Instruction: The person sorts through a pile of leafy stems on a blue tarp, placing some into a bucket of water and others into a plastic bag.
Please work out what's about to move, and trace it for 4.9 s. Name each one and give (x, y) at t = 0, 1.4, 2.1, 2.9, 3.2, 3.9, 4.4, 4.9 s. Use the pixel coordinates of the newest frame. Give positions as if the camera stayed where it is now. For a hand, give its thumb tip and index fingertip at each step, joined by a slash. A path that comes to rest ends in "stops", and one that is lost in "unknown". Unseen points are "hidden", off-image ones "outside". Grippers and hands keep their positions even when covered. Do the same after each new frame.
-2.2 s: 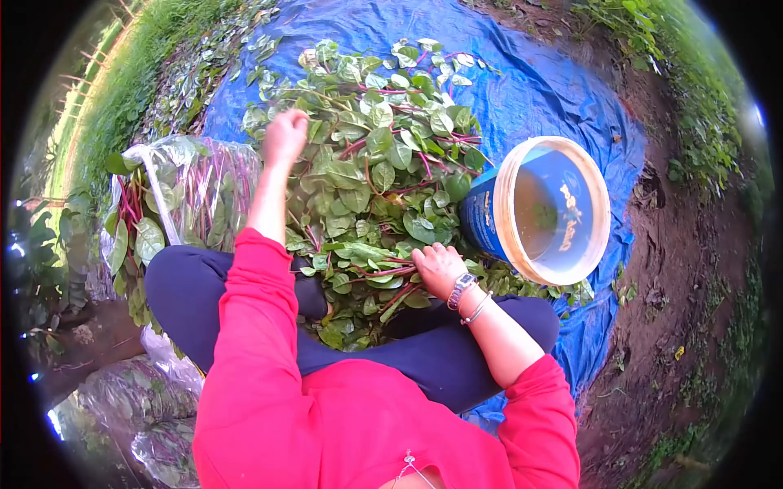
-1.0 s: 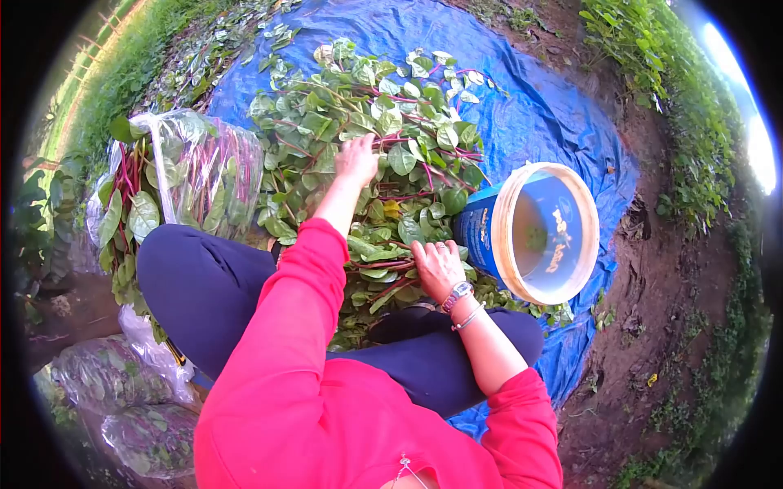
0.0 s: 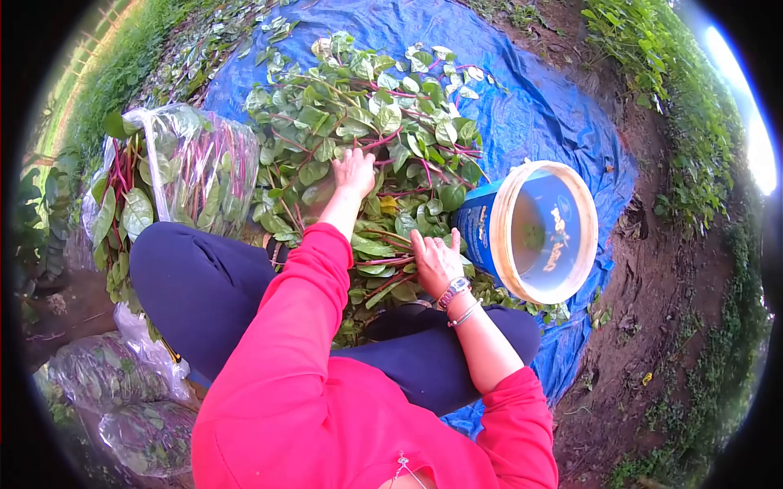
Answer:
single leafy stem: (365, 159) (356, 159) (338, 182) (391, 243) hidden hidden hidden hidden
single leafy stem: hidden hidden hidden hidden hidden (359, 182) (352, 155) (363, 191)
left hand: (371, 171)/(368, 160) (363, 164)/(352, 158) (347, 190)/(351, 177) (417, 240)/(422, 235) (378, 197)/(385, 197) (355, 173)/(358, 161) (353, 145)/(350, 129) (389, 184)/(391, 182)

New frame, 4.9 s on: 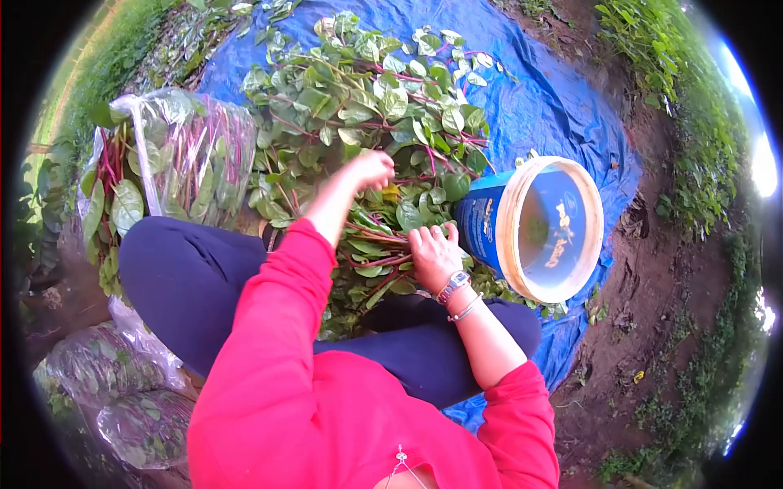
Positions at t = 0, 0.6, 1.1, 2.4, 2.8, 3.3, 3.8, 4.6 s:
bunch of red-stemmed leafy greens: (374, 252) (379, 254) (385, 245) (372, 256) (377, 262) (380, 267) stops
single leafy stem: (365, 177) (380, 180) (402, 211) hidden hidden hidden hidden hidden
left hand: (392, 171)/(394, 169) (395, 198)/(396, 181) (407, 207)/(409, 204) (339, 170)/(327, 155) (399, 221)/(399, 212) (372, 175)/(366, 165) (378, 211)/(373, 201) (384, 207)/(390, 200)
right hand: (421, 254)/(415, 241) (425, 254)/(418, 242) (422, 256)/(421, 241) (419, 258)/(414, 245) (421, 258)/(415, 242) (419, 264)/(416, 253) (419, 267)/(415, 255) (420, 271)/(418, 256)

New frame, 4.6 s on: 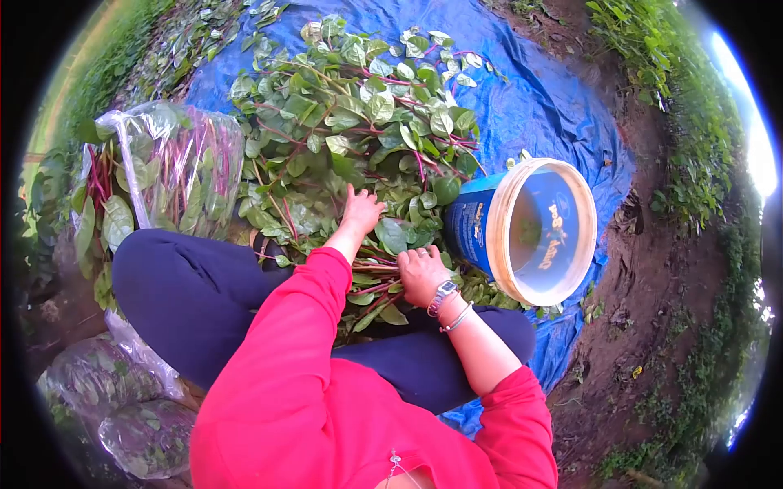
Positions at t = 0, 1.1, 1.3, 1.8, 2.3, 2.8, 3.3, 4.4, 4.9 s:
bunch of red-stemmed leafy greens: (371, 276) (367, 273) (363, 273) (367, 275) (375, 256) (398, 211) (401, 203) (372, 253) (370, 250)
left hand: (374, 213)/(379, 206) (363, 208)/(370, 200) (388, 188)/(391, 178) (398, 246)/(401, 238) (340, 194)/(330, 180) (262, 181)/(257, 170) (285, 192)/(285, 186) (404, 236)/(418, 225) (319, 177)/(320, 164)
right hand: (410, 278)/(409, 263) (406, 276)/(402, 261) (405, 272)/(404, 264) (405, 272)/(403, 248) (424, 272)/(421, 249) (456, 245)/(465, 229) (457, 238)/(465, 223) (418, 261)/(413, 242) (422, 263)/(417, 249)

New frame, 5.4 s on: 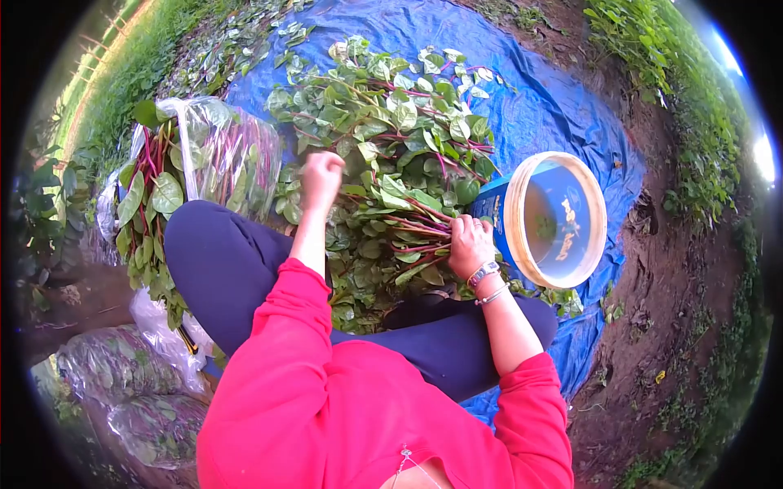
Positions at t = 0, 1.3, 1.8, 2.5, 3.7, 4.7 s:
left hand: (334, 166)/(339, 159) (428, 197)/(437, 190) (386, 194)/(391, 194) (396, 203)/(397, 200) (396, 199)/(394, 198) (408, 203)/(409, 201)

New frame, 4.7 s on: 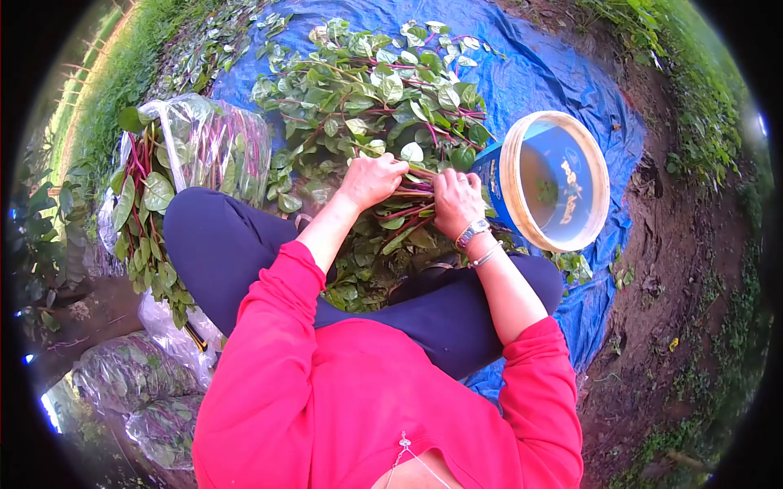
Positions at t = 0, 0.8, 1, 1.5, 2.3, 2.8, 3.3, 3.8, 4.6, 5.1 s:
bunch of red-stemmed leafy greens: (399, 200) (632, 129) (627, 178) (551, 176) (518, 32) hidden hidden (56, 235) (120, 207) (182, 190)
clear plastic bag of leafy stems: (206, 153) (206, 153) (206, 153) (206, 153) (206, 153) (206, 153) (206, 153) (176, 181) (189, 166) (169, 144)
left hand: (398, 173)/(400, 171) (211, 56)/(209, 35) (233, 52)/(236, 30) (274, 59)/(284, 40) (552, 108)/outside unknown
right hand: (444, 200)/(439, 184) (683, 212)/(706, 196) (674, 224)/(674, 194) (516, 182)/(517, 176) (591, 28)/(582, 7) unknown

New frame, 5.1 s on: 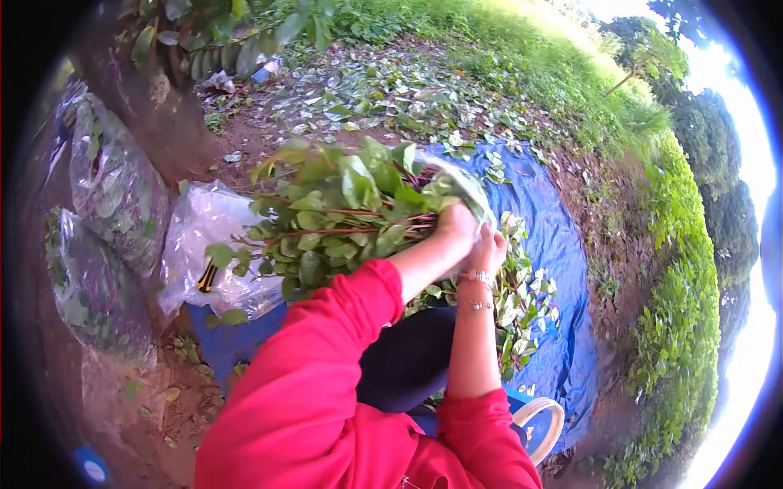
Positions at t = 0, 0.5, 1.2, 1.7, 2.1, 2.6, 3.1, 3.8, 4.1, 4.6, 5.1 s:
bunch of red-stemmed leafy greens: (361, 208) (346, 218) (357, 229) hidden hidden hidden hidden hidden hidden hidden hidden
clear plastic bag of leafy stems: (434, 214) (420, 220) (415, 252) (392, 254) (386, 243) (394, 232) (398, 244) (421, 235) (439, 226) (448, 239) (448, 239)
left hand: (468, 228)/(466, 224) (448, 254)/(452, 237) (400, 293)/(431, 269) (306, 234)/(318, 230) (327, 235)/(336, 211) (291, 205)/(301, 189) (310, 255)/(318, 254) (275, 205)/(285, 200) (256, 12)/outside (562, 236)/(570, 235) (487, 313)/(517, 300)
right hand: (486, 223)/(488, 229) (384, 285)/(380, 278) (398, 311)/(397, 306) (345, 323)/(350, 312) (351, 309)/(350, 308) (398, 292)/(393, 284) (374, 330)/(372, 323) (418, 259)/(422, 244) (363, 296)/(372, 277) (490, 369)/(494, 364) (488, 388)/(494, 384)

